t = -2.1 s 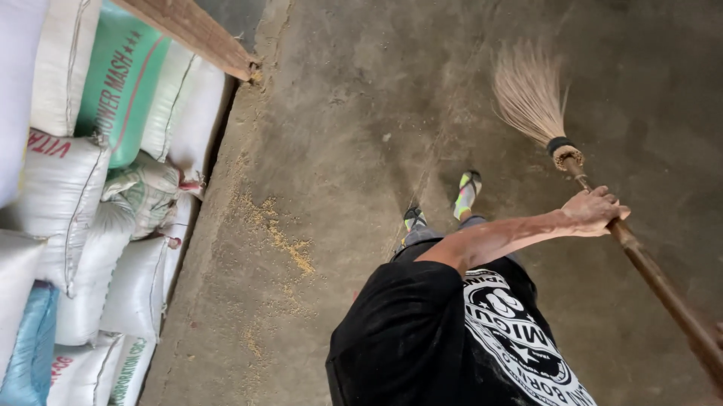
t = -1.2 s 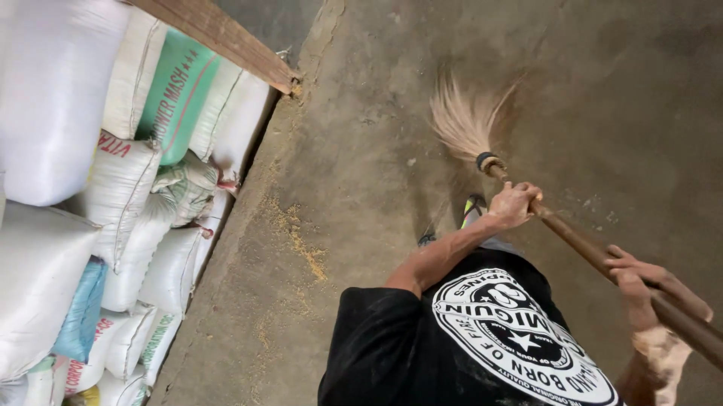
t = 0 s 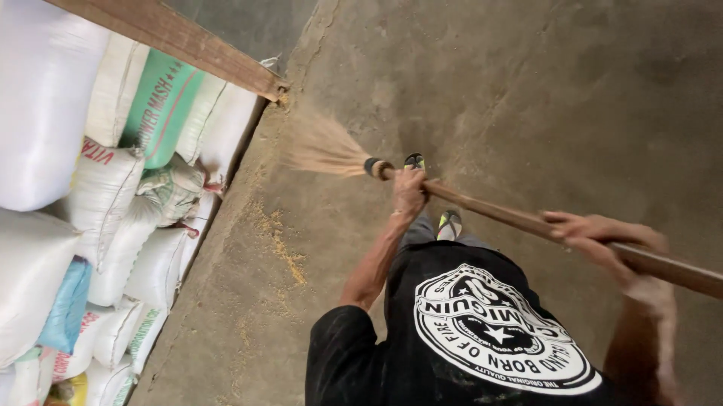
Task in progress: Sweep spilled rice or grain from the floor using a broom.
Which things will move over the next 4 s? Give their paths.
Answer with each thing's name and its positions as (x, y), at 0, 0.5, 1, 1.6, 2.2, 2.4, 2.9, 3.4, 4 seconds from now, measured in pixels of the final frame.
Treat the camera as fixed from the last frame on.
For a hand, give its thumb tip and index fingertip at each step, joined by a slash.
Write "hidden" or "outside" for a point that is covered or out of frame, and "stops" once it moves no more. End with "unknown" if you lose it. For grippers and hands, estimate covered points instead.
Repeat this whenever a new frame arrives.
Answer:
long-handled stick broom: (382, 169) (515, 110) (461, 100) (343, 137) (322, 141) (310, 125) (294, 149) (278, 221) (277, 357)
left hand: (431, 182)/(425, 178) (568, 165)/(566, 154) (518, 147)/(520, 133) (405, 144)/(404, 138) (382, 145)/(380, 140) (376, 125)/(375, 118) (358, 110)/(348, 109) (295, 166)/(269, 176) (212, 400)/outside
right hand: (641, 329)/(581, 247) (714, 287)/(702, 275) (585, 177)/(581, 184) (456, 110)/(452, 113) (431, 110)/(428, 112) (444, 72)/(442, 77) outside (233, 148)/(252, 149) (314, 346)/(313, 336)

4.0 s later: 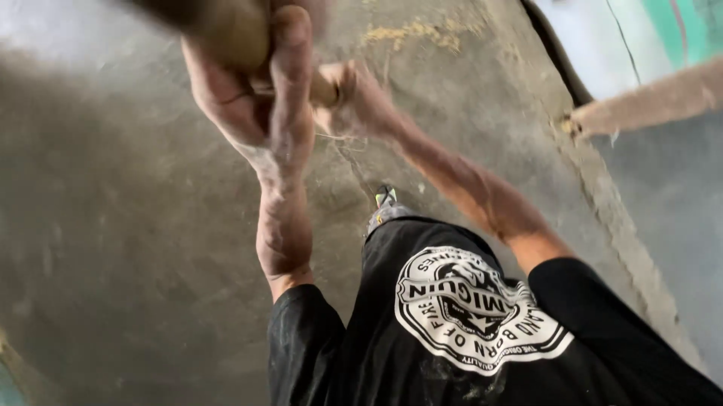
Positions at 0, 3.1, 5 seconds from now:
long-handled stick broom: (321, 89) (383, 56) (354, 54)
left hand: (314, 46)/(277, 5) (191, 289)/(211, 291) (29, 166)/(14, 165)
right hand: (310, 103)/(320, 106) (364, 127)/(362, 122) (298, 107)/(305, 103)

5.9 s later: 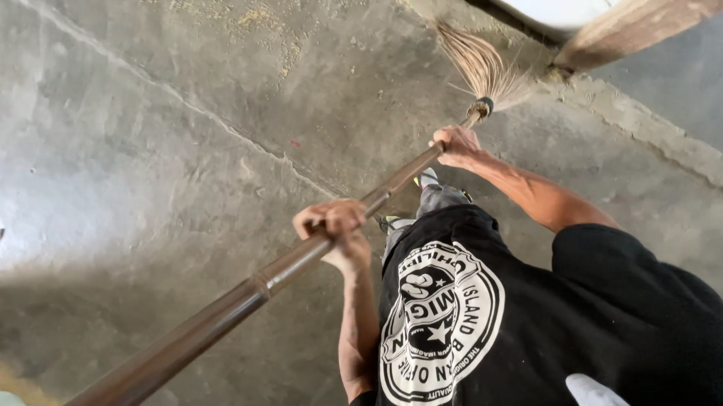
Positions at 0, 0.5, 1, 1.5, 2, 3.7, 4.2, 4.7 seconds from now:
long-handled stick broom: (478, 112) (488, 130) (453, 152) (302, 221) (265, 235) (310, 79) (223, 142) (181, 163)
left hand: (334, 213)/(323, 212) (376, 229)/(369, 223) (327, 277)/(325, 282) outside outside (168, 296)/(154, 286) unknown
right hand: (432, 147)/(442, 149) (443, 159)/(453, 161) (413, 174)/(426, 173) (317, 263)/(315, 257) (294, 273)/(296, 266) (322, 161)/(318, 157) (233, 217)/(230, 215) (223, 221)/(220, 220)

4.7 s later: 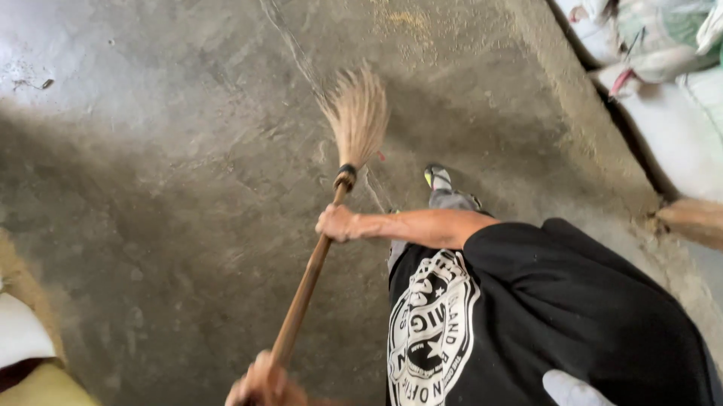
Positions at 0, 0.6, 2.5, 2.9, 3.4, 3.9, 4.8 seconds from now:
long-handled stick broom: (345, 182) (488, 125) (313, 184) (357, 143) (390, 92) (498, 75) (486, 81)
left hand: (256, 405)/(248, 404) (353, 191)/(351, 186) unknown
right hand: (331, 233)/(328, 230) (437, 172)/(439, 162) (314, 238)/(309, 236) (350, 194)/(346, 192) (372, 149)/(370, 145) (445, 132)/(447, 122) (436, 133)/(437, 126)

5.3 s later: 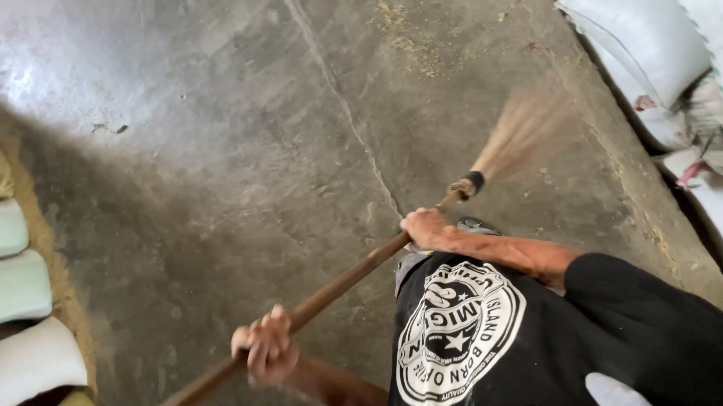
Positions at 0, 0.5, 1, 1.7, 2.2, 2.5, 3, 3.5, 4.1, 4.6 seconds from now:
long-handled stick broom: (462, 189) (320, 189) (353, 179) (481, 116) (522, 136) (511, 136) (460, 98) (353, 52) (297, 97) (317, 101)
left hand: (259, 343)/(257, 345) outside (270, 309)/(266, 310) (352, 167)/(352, 162) (339, 150)/(339, 147) (298, 148)/(299, 143) (253, 202)/(250, 190) (239, 207)/(235, 198) (253, 202)/(254, 196) (272, 176)/(276, 173)
right hand: (412, 236)/(410, 232) (316, 253)/(317, 249) (347, 221)/(342, 216) (443, 161)/(444, 151) (460, 172)/(463, 164) (436, 175)/(442, 170) (409, 176)/(409, 169) (332, 141)/(335, 137) (309, 163)/(306, 161) (334, 154)/(330, 147)

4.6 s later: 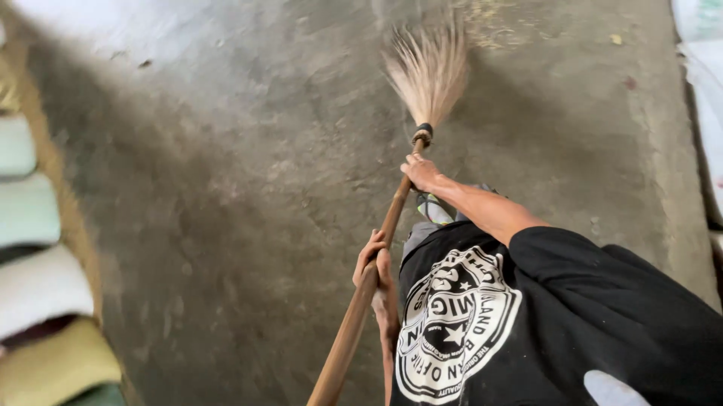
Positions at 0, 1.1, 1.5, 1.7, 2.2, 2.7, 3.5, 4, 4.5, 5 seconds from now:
long-handled stick broom: (421, 139) (604, 120) (625, 131) (623, 143) (574, 157) (453, 93) (407, 88) (475, 33) (567, 25) (620, 40)
left hand: (380, 249)/(382, 242) (486, 156)/(488, 152) (489, 145)/(492, 140) (471, 147)/(475, 142) (409, 181)/(416, 175) (334, 246)/(335, 235) (376, 185)/(373, 175) (412, 124)/(411, 116) (456, 74)/(457, 67) (486, 61)/(490, 55)
right hand: (410, 180)/(407, 171) (523, 155)/(532, 143) (539, 154)/(546, 146) (537, 158)/(543, 153) (493, 174)/(503, 166) (411, 151)/(410, 144) (401, 135)/(396, 132) (439, 99)/(438, 95) (501, 89)/(503, 78) (534, 96)/(539, 85)

